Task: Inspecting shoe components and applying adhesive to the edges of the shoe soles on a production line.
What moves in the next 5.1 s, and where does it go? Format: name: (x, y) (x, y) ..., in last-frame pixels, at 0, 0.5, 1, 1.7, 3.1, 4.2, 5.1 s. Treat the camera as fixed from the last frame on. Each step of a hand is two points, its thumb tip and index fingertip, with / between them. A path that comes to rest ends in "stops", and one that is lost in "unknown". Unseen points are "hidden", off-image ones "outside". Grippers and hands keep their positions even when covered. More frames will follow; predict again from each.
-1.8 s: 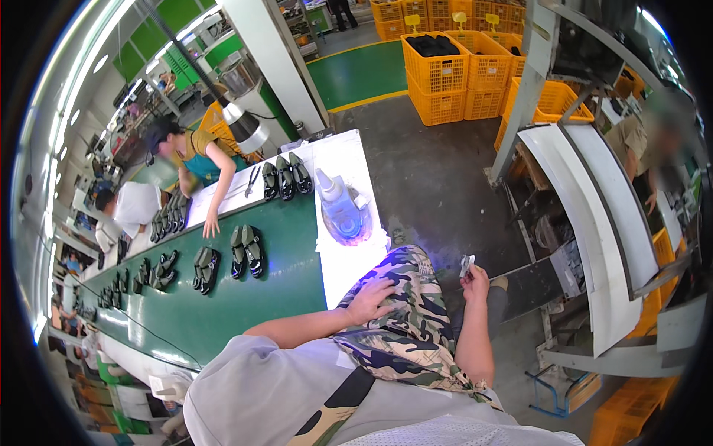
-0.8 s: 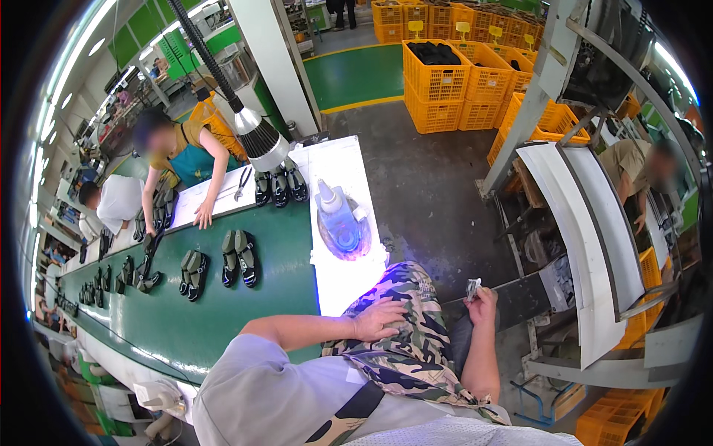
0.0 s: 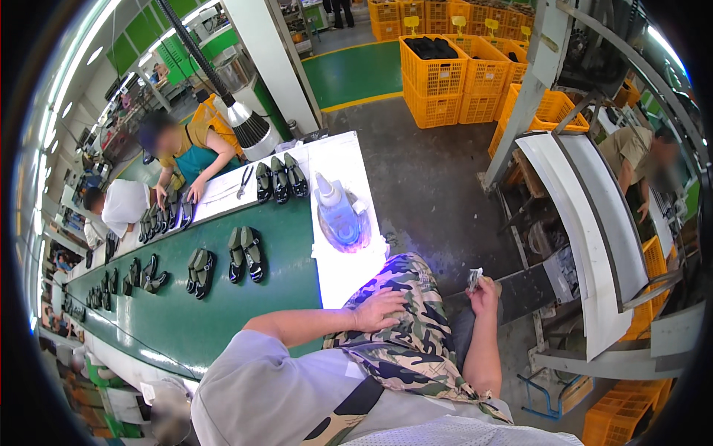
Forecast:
small cloth-wrapped adhesive brush: (475, 279) (482, 276) (485, 279) (435, 238) (373, 233) (355, 209) (364, 223)
glossy black shoe on a last: (253, 254) (253, 254) (253, 254) (257, 249) (262, 294) (293, 252) (325, 247)
left hand: (397, 322)/(404, 309) (402, 312)/(406, 296) (288, 264)/(270, 264) (275, 244)/(264, 247) (272, 307)/(278, 300) (320, 247)/(316, 231) (331, 259)/(336, 231)
right hand: (481, 278)/(483, 279) (491, 275)/(489, 274) (493, 278)/(491, 277) (440, 238)/(444, 232) (375, 232)/(381, 229) (357, 210)/(363, 206) (360, 226)/(370, 220)

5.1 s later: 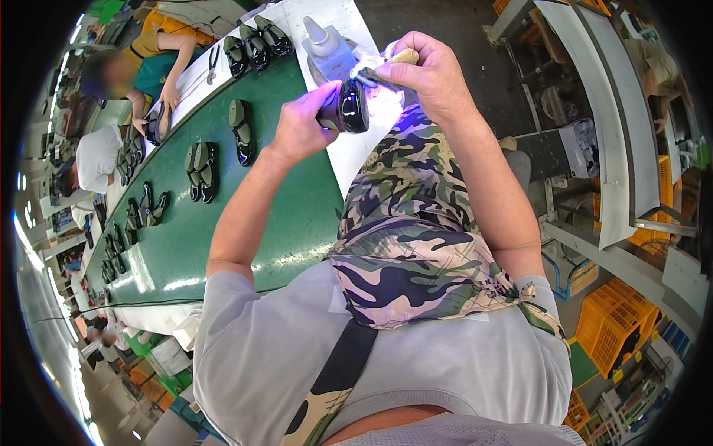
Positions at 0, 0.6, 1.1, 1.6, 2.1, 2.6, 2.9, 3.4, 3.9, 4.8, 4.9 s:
small cloth-wrapped adhesive brush: (384, 66) (382, 53) (365, 89) (363, 116) (390, 120) (412, 96) (436, 97) (509, 110) (503, 123) stops
glossy black shoe on a last: (345, 107) (349, 124) (340, 127) (332, 124) (337, 121) (341, 108) (358, 94) (436, 51) (621, 28) (628, 50) (629, 52)
left hand: (336, 120)/(339, 82) (342, 162)/(348, 127) (336, 147)/(348, 125) (325, 127)/(340, 114) (327, 116)/(339, 106) (324, 107)/(343, 90) (351, 97)/(359, 75) (453, 79)/(449, 47) (623, 45)/(619, 23) (564, 76)/(575, 56) (475, 74)/(484, 48)
right hand: (380, 70)/(393, 62) (381, 58)/(395, 53) (367, 91)/(379, 85) (365, 121)/(375, 111) (392, 127)/(405, 118) (410, 99)/(421, 94) (434, 97)/(444, 97) (513, 110)/(514, 114) (509, 122)/(508, 128) stops

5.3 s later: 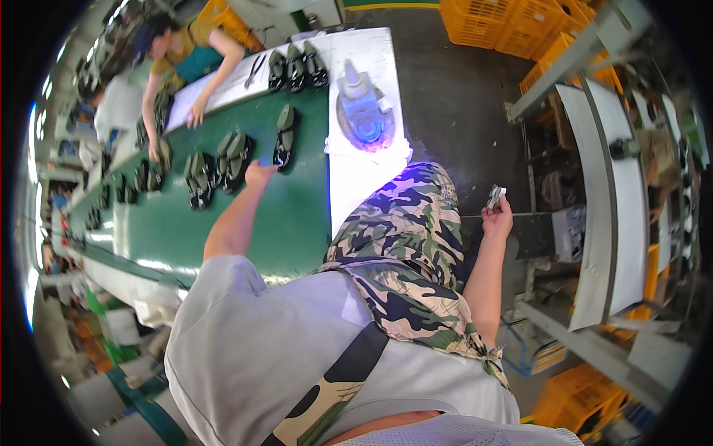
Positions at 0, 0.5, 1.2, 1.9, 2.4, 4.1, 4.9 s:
small cloth-wrapped adhesive brush: (496, 197) (502, 190) (492, 184) (492, 196) (445, 129) (424, 113) (400, 147)
glossy black shoe on a last: (285, 137) (280, 133) (276, 168) (293, 162) (354, 143) (388, 162) (378, 162)
left hand: (277, 168)/(260, 161) (296, 133)/(274, 122) (282, 195)/(293, 184) (297, 168)/(300, 166) (365, 154)/(361, 123) (366, 198)/(388, 155) (363, 165)/(380, 158)
right hand: (503, 195)/(500, 195) (510, 187)/(507, 188) (500, 181)/(499, 183) (498, 191)/(499, 194) (446, 131)/(455, 128) (421, 117)/(432, 116) (399, 152)/(409, 149)

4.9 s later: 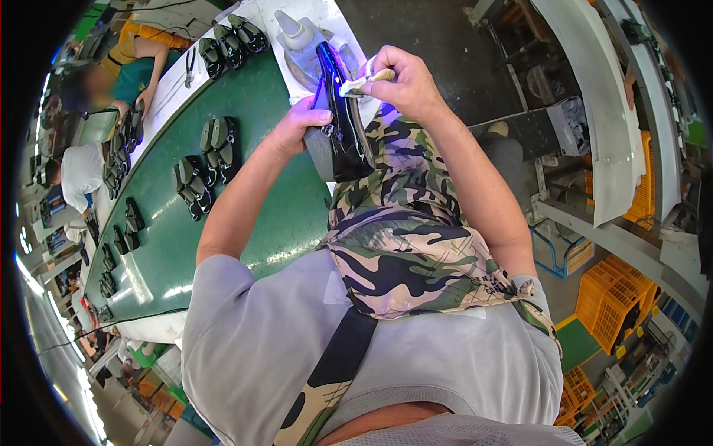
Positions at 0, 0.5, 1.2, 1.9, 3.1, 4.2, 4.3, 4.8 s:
small cloth-wrapped adhesive brush: (365, 83) (374, 103) (389, 87) (413, 81) (465, 114) (483, 121) (493, 122) (495, 117)
glossy black shoe on a last: (340, 114) (334, 107) (321, 96) (334, 67) hidden hidden hidden hidden
glossy black shoe on a last: (228, 148) (228, 148) (228, 148) (228, 148) (228, 148) (228, 148) (249, 128) (257, 126)
left hand: (330, 116)/(349, 100) (321, 99)/(336, 90) (297, 83)/(317, 70) (346, 89)/(331, 56) unknown
right hand: (366, 88)/(377, 81) (377, 109)/(388, 99) (390, 90)/(401, 84) (411, 80)/(423, 79) (470, 112)/(473, 116) (489, 115)/(486, 115) (495, 114)/(493, 114) (503, 112)/(498, 111)

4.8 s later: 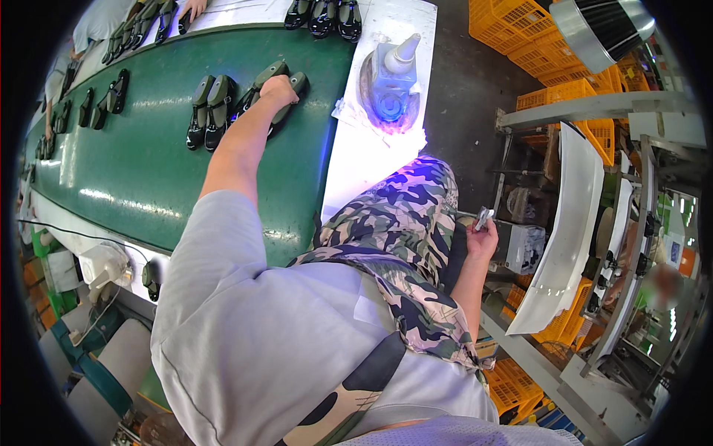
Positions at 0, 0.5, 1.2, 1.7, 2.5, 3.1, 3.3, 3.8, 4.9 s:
small cloth-wrapped adhesive brush: (482, 219) (480, 203) (480, 187) (509, 191) (505, 178) (526, 193) (528, 181) (512, 166) (464, 206)
glossy black shoe on a last: (285, 100) (265, 177) (351, 151) (478, 153) (478, 221) (484, 197) (480, 192) (466, 196) (448, 165)
left hand: (296, 103)/(286, 89) (269, 186)/(262, 155) (318, 145)/(332, 133) (447, 166)/(461, 128) (462, 176)/(481, 157) (442, 190)/(472, 166) (424, 194)/(442, 168) (414, 202)/(433, 178) (416, 152)/(428, 135)
right hand: (491, 218)/(488, 215) (489, 203)/(487, 203) (487, 187)/(488, 190) (516, 191)/(518, 193) (506, 179)/(511, 181) (526, 197)/(530, 199) (526, 185)/(532, 187) (511, 169)/(521, 177) (465, 212)/(478, 214)

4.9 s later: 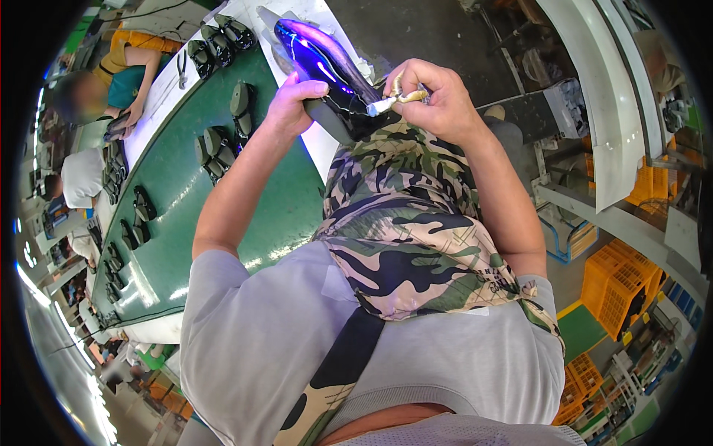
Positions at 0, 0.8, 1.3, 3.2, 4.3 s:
small cloth-wrapped adhesive brush: (393, 101) (418, 69) (443, 70) (473, 106) (513, 121)
glossy black shoe on a last: (329, 80) (332, 71) (340, 40) hidden hidden
glossy black shoe on a last: (243, 110) (243, 110) (243, 110) (243, 110) (272, 97)
left hand: (325, 89)/(334, 65) (321, 82)/(334, 47) (368, 71)/(349, 33) unknown
right hand: (401, 106)/(416, 98) (421, 69)/(433, 68) (441, 67)/(452, 68) (479, 101)/(480, 105) (522, 116)/(516, 117)

